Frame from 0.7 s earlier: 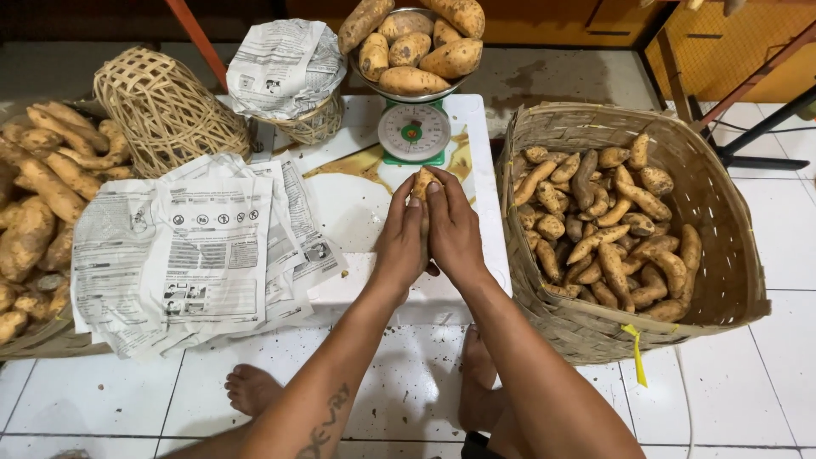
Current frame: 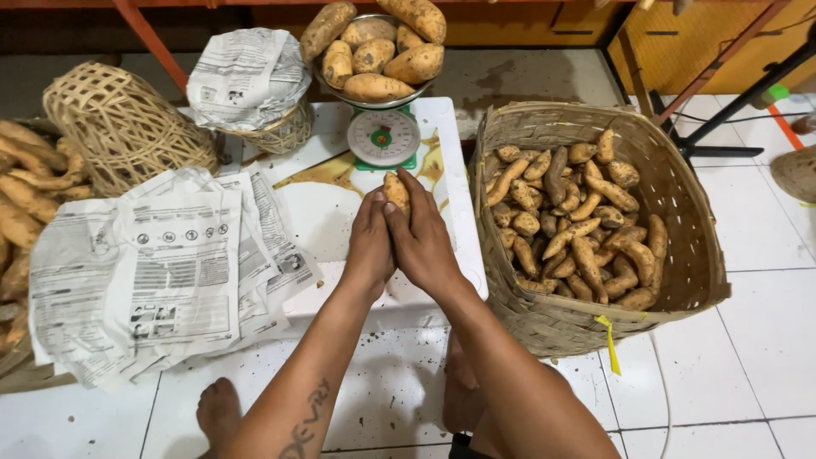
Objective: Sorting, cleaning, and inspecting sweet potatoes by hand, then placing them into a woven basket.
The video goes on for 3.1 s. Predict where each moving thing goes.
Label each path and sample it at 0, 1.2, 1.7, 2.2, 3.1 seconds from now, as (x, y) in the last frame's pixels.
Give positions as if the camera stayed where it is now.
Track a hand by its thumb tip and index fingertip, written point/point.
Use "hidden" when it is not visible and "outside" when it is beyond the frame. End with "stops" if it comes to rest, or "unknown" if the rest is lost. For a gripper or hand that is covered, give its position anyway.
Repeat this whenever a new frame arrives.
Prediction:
long tan sweet potato: (395, 219) (396, 225) (401, 225) (407, 227) (417, 235)
left hand: (382, 187)/(396, 178) (375, 192)/(387, 178) (385, 192)/(392, 180) (396, 195)/(398, 182) (407, 214)/(413, 204)
right hand: (388, 201)/(399, 164) (388, 192)/(384, 163) (404, 180)/(390, 162) (413, 181)/(397, 167) (421, 187)/(394, 194)

